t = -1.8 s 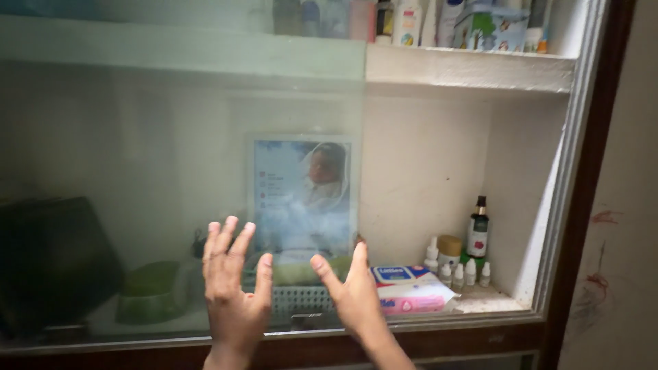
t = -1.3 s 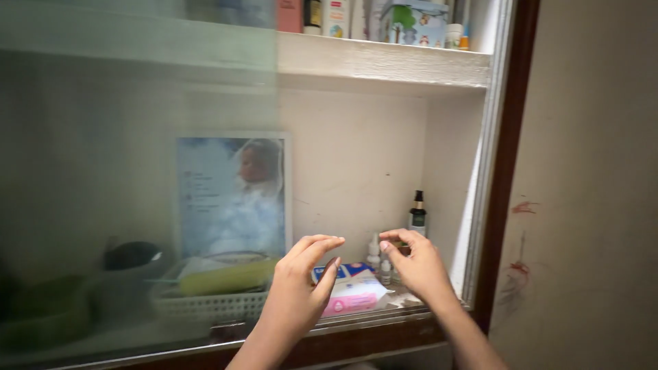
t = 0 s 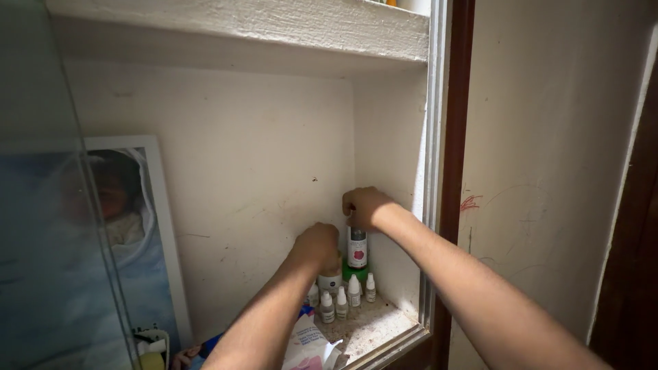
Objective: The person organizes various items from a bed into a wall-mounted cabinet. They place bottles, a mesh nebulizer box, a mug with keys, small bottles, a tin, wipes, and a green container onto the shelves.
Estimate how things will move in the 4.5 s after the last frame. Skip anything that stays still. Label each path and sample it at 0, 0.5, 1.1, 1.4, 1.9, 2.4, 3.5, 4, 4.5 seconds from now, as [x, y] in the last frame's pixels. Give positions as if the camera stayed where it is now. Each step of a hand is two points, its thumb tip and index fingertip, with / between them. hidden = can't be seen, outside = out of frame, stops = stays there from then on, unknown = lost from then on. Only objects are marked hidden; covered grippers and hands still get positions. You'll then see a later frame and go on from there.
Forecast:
dark spray bottle with rose label: [357, 243] [374, 224] [363, 207] [344, 227] [337, 244] [333, 264] [324, 271] stops
white container with gold cap: [330, 273] [352, 253] [358, 259] stops
left hand: [335, 266]/[327, 252] [358, 237]/[350, 231] [340, 242]/[340, 213] [308, 222]/[314, 206] [305, 232]/[310, 212] [308, 247]/[306, 227] [313, 271]/[309, 251] [297, 254]/[283, 235] [320, 305]/[319, 287]
right hand: [350, 223]/[350, 213] [370, 193]/[367, 170] [359, 172]/[361, 147] [334, 197]/[331, 173] [326, 215]/[325, 190] [329, 241]/[326, 211] [342, 233]/[345, 194] [356, 271]/[355, 254] [347, 298]/[326, 286]

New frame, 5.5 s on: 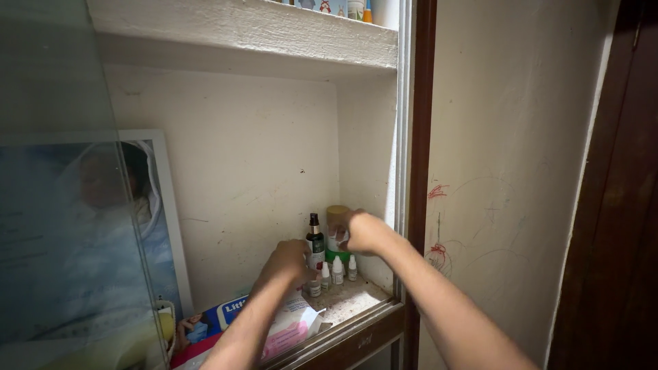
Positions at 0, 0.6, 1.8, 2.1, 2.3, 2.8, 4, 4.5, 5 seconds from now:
pack of baby wipes: [262, 325] [262, 325] [262, 325] [262, 325] [259, 327] [260, 321] [240, 332] outside outside
left hand: [317, 281]/[308, 261] [327, 278]/[319, 266] [328, 257]/[318, 247] [262, 330]/[246, 309] [245, 348]/[250, 303] [233, 323]/[250, 295] [196, 339]/[214, 307] unknown
right hand: [344, 248]/[334, 234] [351, 256]/[344, 256] [345, 249]/[345, 237] [280, 326]/[272, 280] [266, 345]/[250, 282] [264, 325]/[288, 285] [243, 293]/[263, 292] [87, 360]/[120, 301] outside/[72, 346]

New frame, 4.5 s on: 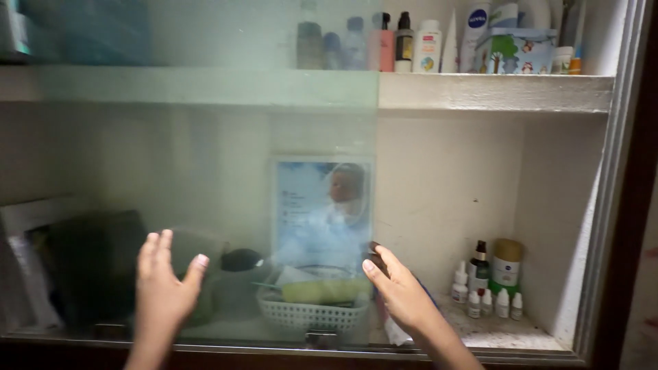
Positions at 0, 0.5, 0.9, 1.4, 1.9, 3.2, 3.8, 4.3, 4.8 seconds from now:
left hand: [204, 252]/[164, 224] [140, 291]/[130, 244] outside unknown
right hand: [366, 263]/[370, 245] [322, 293]/[367, 252] outside/[223, 253] unknown

